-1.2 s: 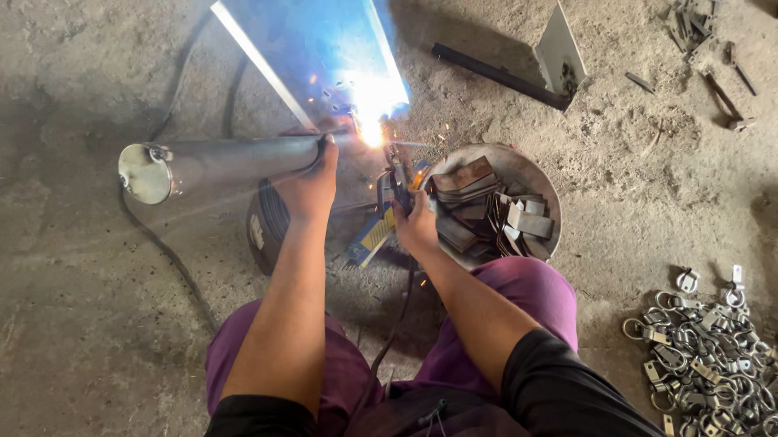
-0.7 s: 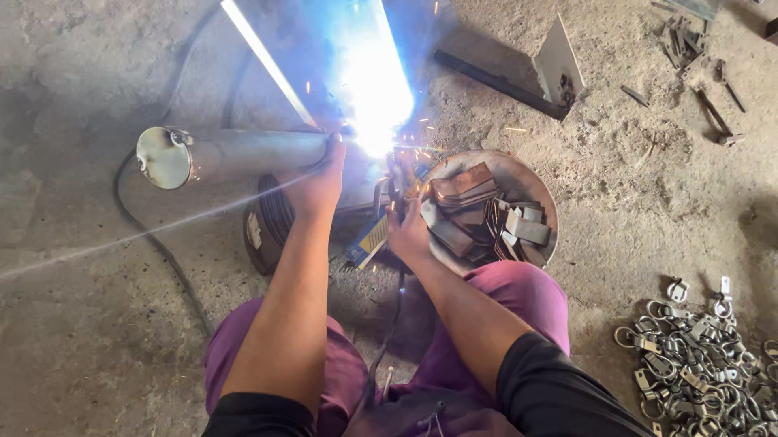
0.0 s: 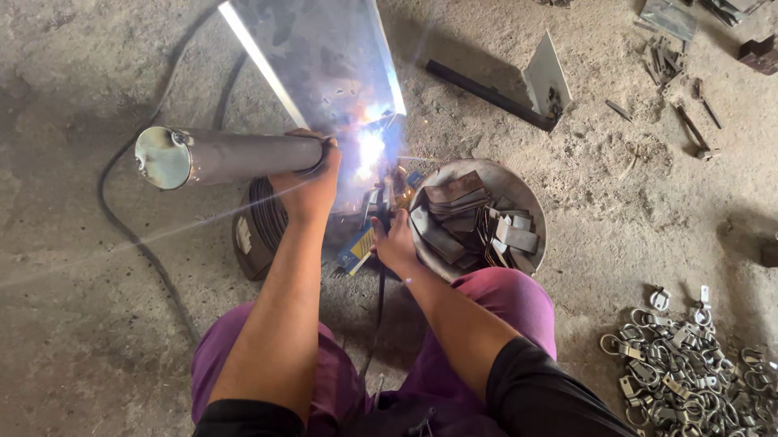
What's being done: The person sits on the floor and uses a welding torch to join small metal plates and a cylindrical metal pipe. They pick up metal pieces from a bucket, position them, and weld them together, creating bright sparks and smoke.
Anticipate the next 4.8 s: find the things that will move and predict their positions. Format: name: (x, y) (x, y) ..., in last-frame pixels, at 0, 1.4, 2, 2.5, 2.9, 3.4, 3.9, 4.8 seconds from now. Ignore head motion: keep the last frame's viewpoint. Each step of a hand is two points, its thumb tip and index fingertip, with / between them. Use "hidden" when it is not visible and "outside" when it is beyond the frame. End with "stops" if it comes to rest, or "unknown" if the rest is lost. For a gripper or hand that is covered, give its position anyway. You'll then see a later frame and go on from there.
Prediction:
metal pipe with attached steel plate: (270, 154) (270, 154) (352, 221) (391, 209) (395, 208) stops
black welding electrode holder: (384, 204) (390, 200) (432, 179) (427, 166) (430, 173) (431, 172) (426, 169) (424, 167)
left hand: (333, 143)/(316, 141) (335, 142)/(315, 138) (382, 213)/(375, 203) (398, 260)/(408, 248) (402, 258)/(414, 250) (403, 257)/(414, 247) (402, 256)/(413, 245) (405, 256)/(410, 236)
right hand: (371, 219)/(389, 219) (381, 211)/(396, 210) (434, 193)/(443, 176) (436, 182)/(447, 165) (429, 184)/(439, 167) stops

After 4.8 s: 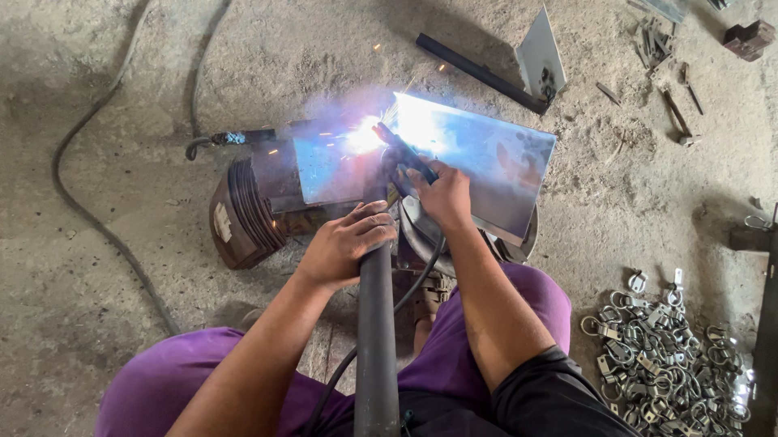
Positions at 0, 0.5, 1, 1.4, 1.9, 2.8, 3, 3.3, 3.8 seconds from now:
black welding electrode holder: (405, 154) (406, 158) (406, 159) (406, 159) (406, 160) (408, 165) (409, 164) (420, 151) (421, 166)
right hand: (409, 170)/(422, 155) (409, 173)/(422, 160) (409, 174)/(423, 164) (409, 176)/(419, 167) (407, 177)/(418, 166) (408, 178)/(421, 169) (411, 180)/(424, 170) (424, 171)/(438, 160) (418, 174)/(425, 166)

